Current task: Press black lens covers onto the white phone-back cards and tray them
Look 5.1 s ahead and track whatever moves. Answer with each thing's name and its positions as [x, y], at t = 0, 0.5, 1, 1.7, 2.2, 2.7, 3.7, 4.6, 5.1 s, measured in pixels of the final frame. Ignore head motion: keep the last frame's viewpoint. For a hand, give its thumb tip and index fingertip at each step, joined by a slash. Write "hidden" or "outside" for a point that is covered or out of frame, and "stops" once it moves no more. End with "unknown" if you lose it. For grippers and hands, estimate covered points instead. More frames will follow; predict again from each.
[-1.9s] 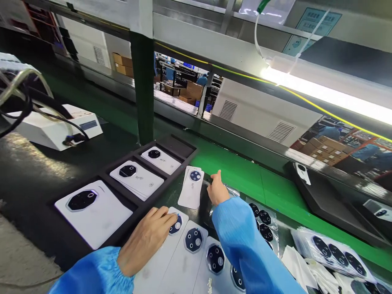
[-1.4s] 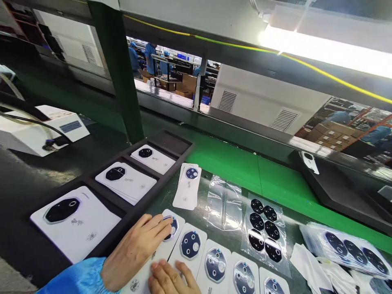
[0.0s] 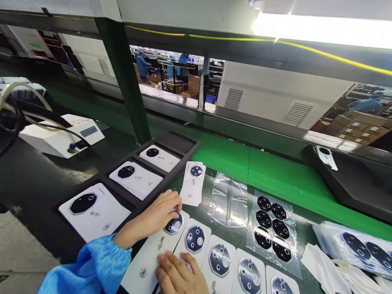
blue protective film: [173, 223] [173, 223] [174, 224] outside hidden hidden hidden hidden hidden
left hand: [173, 210]/[177, 214] [175, 208]/[176, 215] [173, 211]/[172, 224] [163, 272]/[157, 287] [184, 239]/[201, 242] [195, 245]/[204, 249] [196, 222]/[197, 230] unknown
right hand: [154, 283]/[153, 267] [158, 271]/[157, 261] [158, 271]/[155, 261] outside/[169, 265] outside/[178, 285] outside/[184, 289] outside/[183, 280] [216, 293]/[196, 291] outside

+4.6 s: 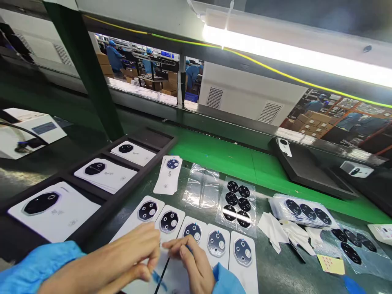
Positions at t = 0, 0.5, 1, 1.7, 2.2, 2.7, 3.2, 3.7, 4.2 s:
right hand: [181, 251]/[166, 256] [190, 275]/[183, 268] [193, 281]/[184, 273] [193, 273]/[184, 273] unknown

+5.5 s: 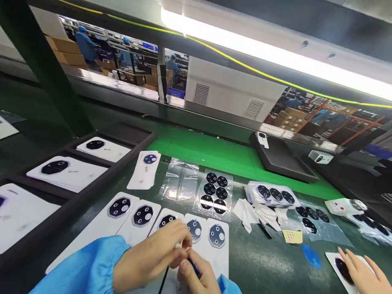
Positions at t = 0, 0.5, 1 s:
left hand: [179, 242]/[185, 252] [180, 230]/[196, 235] [180, 232]/[196, 233]
right hand: [177, 268]/[174, 251] [188, 258]/[182, 263] [192, 256]/[183, 257]

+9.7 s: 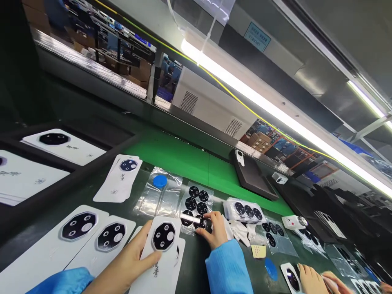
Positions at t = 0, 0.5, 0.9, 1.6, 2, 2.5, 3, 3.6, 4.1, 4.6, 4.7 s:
white phone-back card: [159, 261] [158, 243] [158, 244] [159, 243] [158, 243] [158, 244] [158, 244] [159, 245] [163, 254] stops
black lens cover: [202, 223] [200, 222] [200, 222] [202, 221] [202, 222] [201, 223] [202, 222] [204, 218] [172, 235] stops
left hand: [165, 243]/[165, 217] [165, 231]/[166, 209] [166, 233]/[165, 211] [163, 234]/[162, 208] [165, 233]/[162, 209] [166, 231]/[162, 208] [165, 232]/[162, 208] [165, 234]/[163, 208] [162, 247]/[170, 214] stops
right hand: [199, 225]/[202, 216] [197, 225]/[199, 216] [198, 224]/[198, 215] [201, 221]/[203, 211] [202, 221]/[203, 211] [201, 222]/[202, 212] [201, 223]/[202, 213] [202, 221]/[203, 210] [172, 241]/[174, 221] stops

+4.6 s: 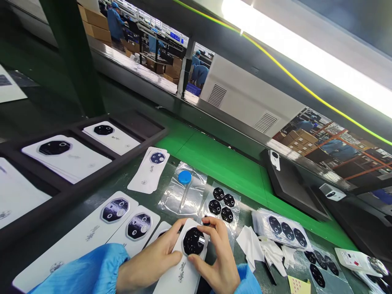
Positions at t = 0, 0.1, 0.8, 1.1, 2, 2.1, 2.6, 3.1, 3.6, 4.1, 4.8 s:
white phone-back card: [182, 265] [182, 266] [182, 267] [182, 268] [174, 276] [174, 276] [174, 277] [172, 278] [172, 276] [171, 278] [173, 275]
black lens cover: [194, 242] [193, 242] [193, 242] [193, 243] [191, 247] stops
left hand: [184, 258]/[194, 218] [183, 258]/[193, 219] [182, 259]/[194, 219] [182, 259]/[192, 217] [191, 237]/[194, 222] [190, 237]/[193, 222] [188, 233]/[191, 222] [186, 232]/[188, 224] [189, 246]/[189, 222] [188, 240]/[194, 221] [193, 235]/[199, 226]
right hand: [195, 253]/[196, 231] [194, 253]/[196, 231] [190, 253]/[196, 233] [190, 254]/[195, 235] [179, 257]/[195, 241] [179, 257]/[195, 242] [178, 261]/[195, 243] [177, 258]/[195, 244] [179, 258]/[197, 245] [175, 262]/[196, 244] [209, 238]/[205, 225]

